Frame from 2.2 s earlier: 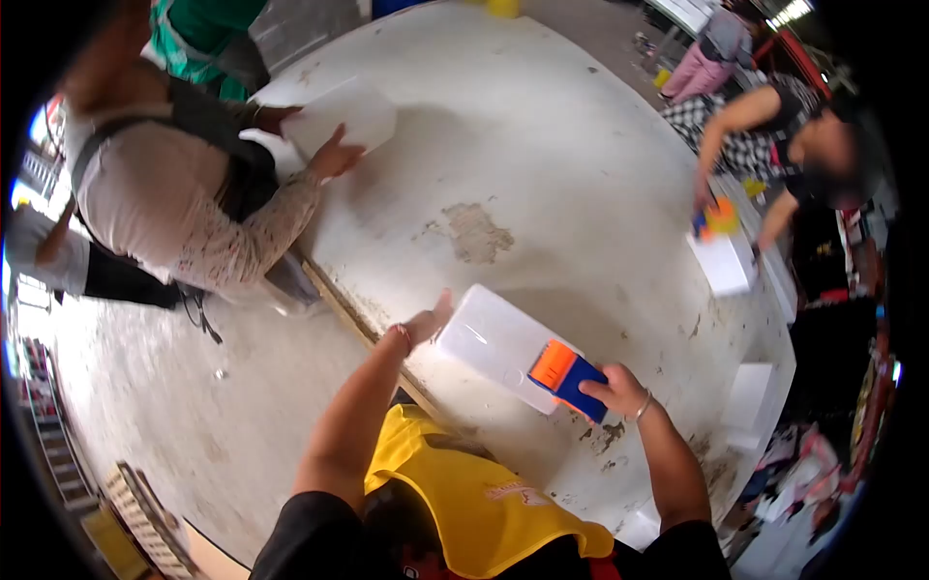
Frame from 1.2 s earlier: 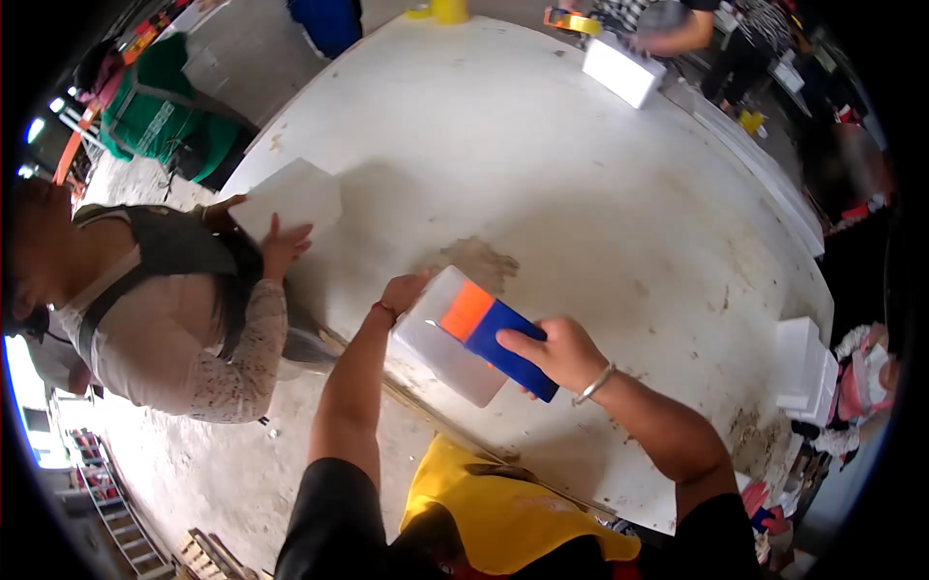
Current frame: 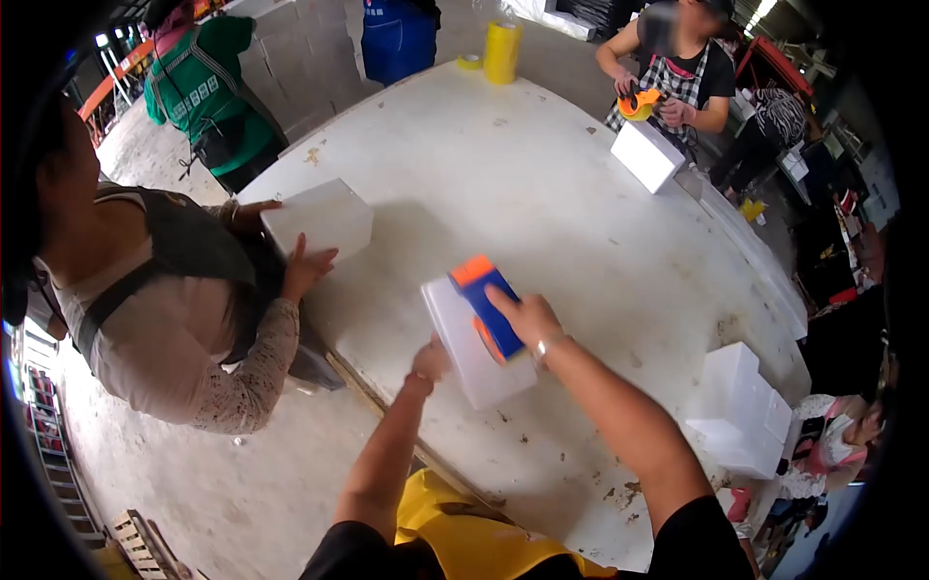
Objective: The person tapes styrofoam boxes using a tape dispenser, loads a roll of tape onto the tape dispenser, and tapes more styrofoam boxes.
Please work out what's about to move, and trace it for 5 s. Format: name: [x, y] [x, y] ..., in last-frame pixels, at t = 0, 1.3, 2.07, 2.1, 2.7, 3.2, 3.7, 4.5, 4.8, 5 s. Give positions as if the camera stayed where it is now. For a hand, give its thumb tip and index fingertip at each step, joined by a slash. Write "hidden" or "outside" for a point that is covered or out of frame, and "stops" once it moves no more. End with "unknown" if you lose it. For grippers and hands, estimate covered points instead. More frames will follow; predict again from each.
orange and blue tape dispenser: [488, 306] [512, 385] [574, 510] [573, 511] [542, 464] [539, 465] [537, 463] [583, 481] [607, 515] [604, 495]
white styrofoam box: [476, 344] [440, 334] [495, 405] [495, 405] [495, 405] [502, 409] [484, 393] [501, 399] [508, 410] [509, 410]
left hand: [433, 326]/[433, 328] [394, 316]/[409, 311] [550, 510]/[559, 472] [559, 518]/[570, 480] [444, 344]/[441, 345] [484, 347]/[455, 367] [469, 325]/[447, 350] [475, 338]/[453, 362] [488, 347]/[460, 369] [488, 347]/[460, 368]
right hand: [484, 292]/[493, 323] [507, 385]/[504, 393] [579, 534]/[578, 516] [577, 537]/[576, 520] [553, 467]/[548, 476] [549, 468]/[544, 477] [546, 472]/[539, 469] [591, 485]/[588, 491] [619, 518]/[613, 514] [612, 498]/[608, 504]

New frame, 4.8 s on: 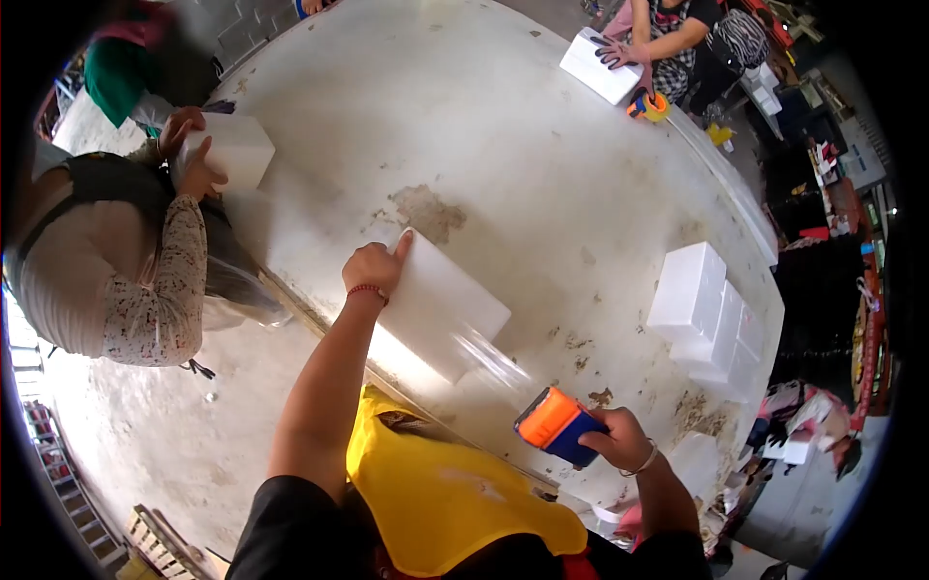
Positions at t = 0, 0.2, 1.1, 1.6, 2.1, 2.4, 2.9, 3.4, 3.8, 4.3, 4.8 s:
orange and blue tape dispenser: [560, 426] [559, 404] [383, 249] [407, 296] [455, 313] [459, 318] [475, 349] [423, 310] [420, 263] [597, 369] [674, 358]
white styrofoam box: [438, 304] [440, 305] [343, 212] [322, 199] [371, 254] [379, 254] [364, 254] [353, 253] [328, 234] [413, 201] [319, 159]
left hand: [408, 234]/[384, 264] [408, 234]/[384, 263] [341, 157]/[330, 183] [307, 125]/[305, 153] [344, 180]/[345, 198] [359, 180]/[338, 198] [348, 168]/[331, 189] [345, 166]/[327, 186] [324, 155]/[323, 185] [460, 177]/[450, 153] [694, 237]/[681, 238]
right hand: [574, 430]/[569, 426] [568, 407]/[566, 415] [395, 256]/[395, 266] [412, 291]/[416, 308] [456, 306]/[461, 322] [466, 318]/[468, 330] [471, 342]/[478, 345] [409, 291]/[423, 299] [395, 255]/[401, 269] [572, 377]/[582, 376] [669, 339]/[666, 354]

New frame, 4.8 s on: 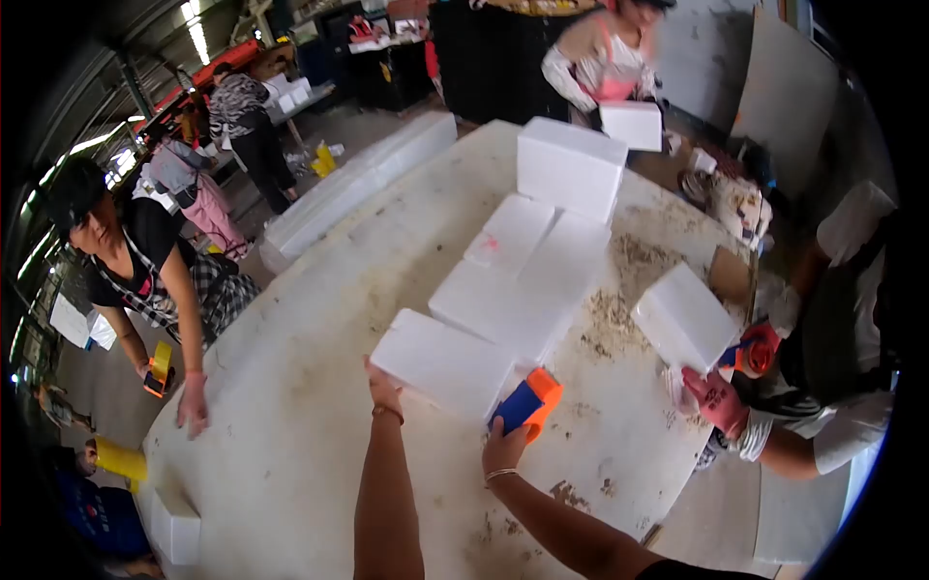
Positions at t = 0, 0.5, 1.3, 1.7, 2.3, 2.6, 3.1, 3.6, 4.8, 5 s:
orange and blue tape dispenser: [525, 405] outside outside outside outside outside [551, 566] outside outside outside
white styrofoam box: [443, 365] outside outside outside outside outside outside outside outside outside
left hand: [366, 360]/[374, 358] outside outside outside outside outside outside outside outside outside
right hand: [498, 418]/[518, 414] outside outside outside outside outside [555, 575]/[566, 558] outside outside outside

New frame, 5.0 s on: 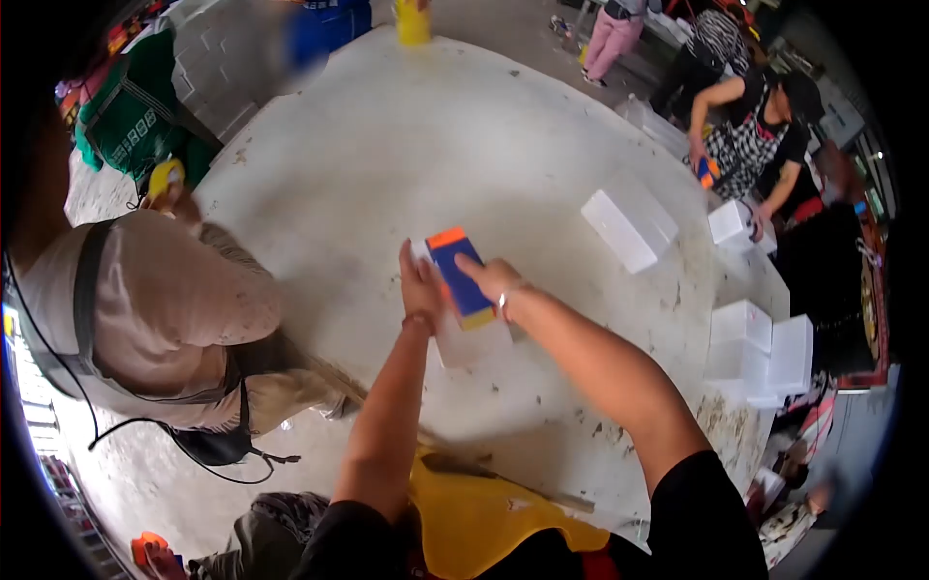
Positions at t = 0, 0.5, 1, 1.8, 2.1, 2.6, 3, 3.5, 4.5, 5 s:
orange and blue tape dispenser: [459, 274] [484, 406] [494, 361] [471, 433] [465, 414] [451, 373] [502, 400] [340, 290] [358, 253] [422, 343]
white styrofoam box: [462, 309] [465, 304] [429, 313] [408, 340] [408, 340] [408, 340] [417, 341] [318, 279] [390, 296] [383, 282]
left hand: [421, 262]/[407, 243] [462, 267]/[453, 242] [399, 295]/[381, 270] [442, 403]/[447, 412] [382, 341]/[382, 344] [351, 309]/[335, 317] [380, 276]/[366, 308] [314, 230]/[321, 256] [349, 302]/[355, 305] [332, 253]/[335, 249]
right hand: [456, 263]/[457, 290] [488, 405]/[483, 415] [491, 357]/[492, 364] [495, 453]/[491, 436] [475, 433]/[475, 429] [451, 377]/[462, 392] [504, 405]/[511, 412] [341, 293]/[354, 308] [352, 247]/[365, 269] [418, 343]/[429, 365]

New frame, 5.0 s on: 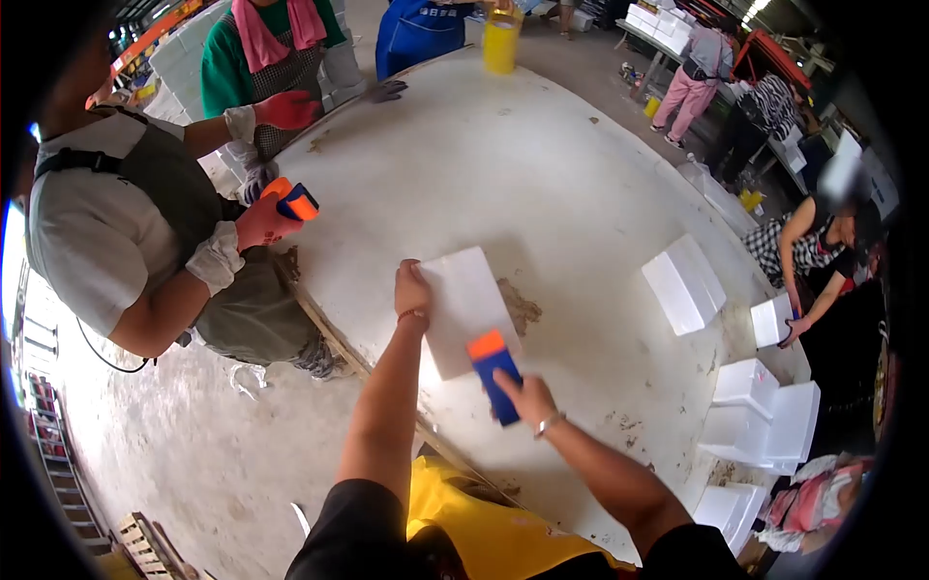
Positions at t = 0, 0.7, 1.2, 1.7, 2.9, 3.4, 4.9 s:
orange and blue tape dispenser: [495, 374] [491, 383] [476, 373] [669, 495] [636, 465] [665, 489] [612, 441]
white styrofoam box: [464, 307] [464, 290] [462, 295] [517, 322] [485, 299] [485, 299] hidden
white styrofoam box: [733, 432] [733, 432] [733, 432] [733, 432] [583, 441] [632, 450] [579, 432]
left hand: [413, 267]/[416, 263] [480, 228]/[458, 225] [472, 227]/[453, 226] [497, 252]/[467, 234] [523, 441]/[551, 421] [608, 458]/[612, 450] [544, 399]/[528, 411]
right hand: [493, 374]/[495, 396] [490, 398]/[485, 401] [473, 363]/[482, 374] [654, 493]/[652, 491] [628, 465]/[646, 454] [661, 509]/[665, 488] [616, 449]/[621, 453]

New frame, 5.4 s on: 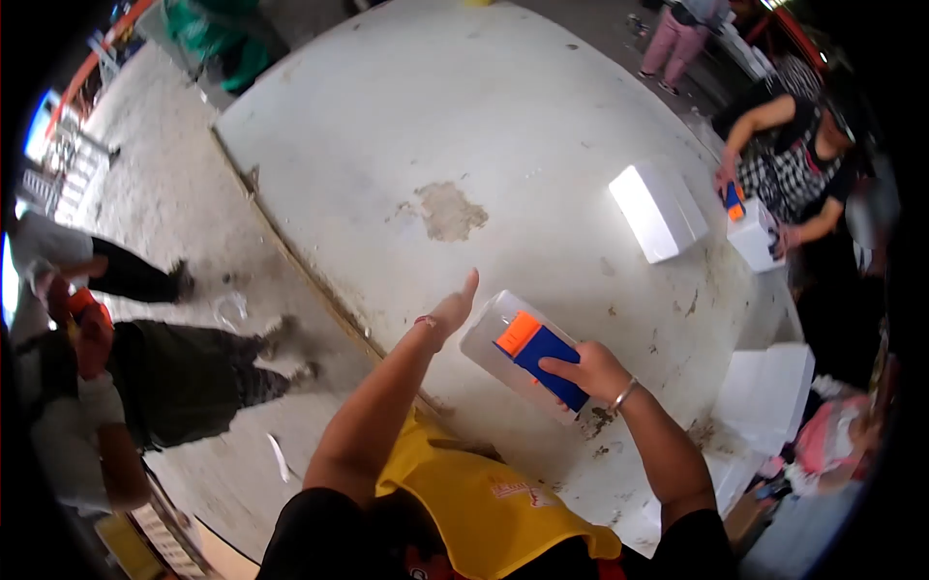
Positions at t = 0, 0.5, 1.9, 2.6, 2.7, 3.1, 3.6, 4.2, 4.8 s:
orange and blue tape dispenser: [541, 358] [607, 419] [453, 221] [489, 363] [481, 348] [503, 313] [527, 292] [490, 382] [494, 362]
white styrofoam box: [520, 352] [555, 367] [450, 259] [437, 219] [439, 221] [430, 220] [452, 290] [440, 287] [451, 290]
left hand: [482, 285]/[474, 306] [522, 284]/[489, 310] [405, 244]/[414, 260] [387, 184]/[378, 161] [389, 184]/[386, 163] [395, 184]/[382, 187] [396, 294]/[410, 291] [397, 265]/[402, 261] [428, 222]/[404, 240]
right hand: [542, 364]/[553, 375] [610, 431]/[609, 425] [447, 222]/[459, 242] [488, 360]/[489, 381] [477, 343]/[486, 363] [496, 305]/[509, 326] [509, 319]/[531, 308] [507, 405]/[505, 389] [502, 370]/[501, 368]

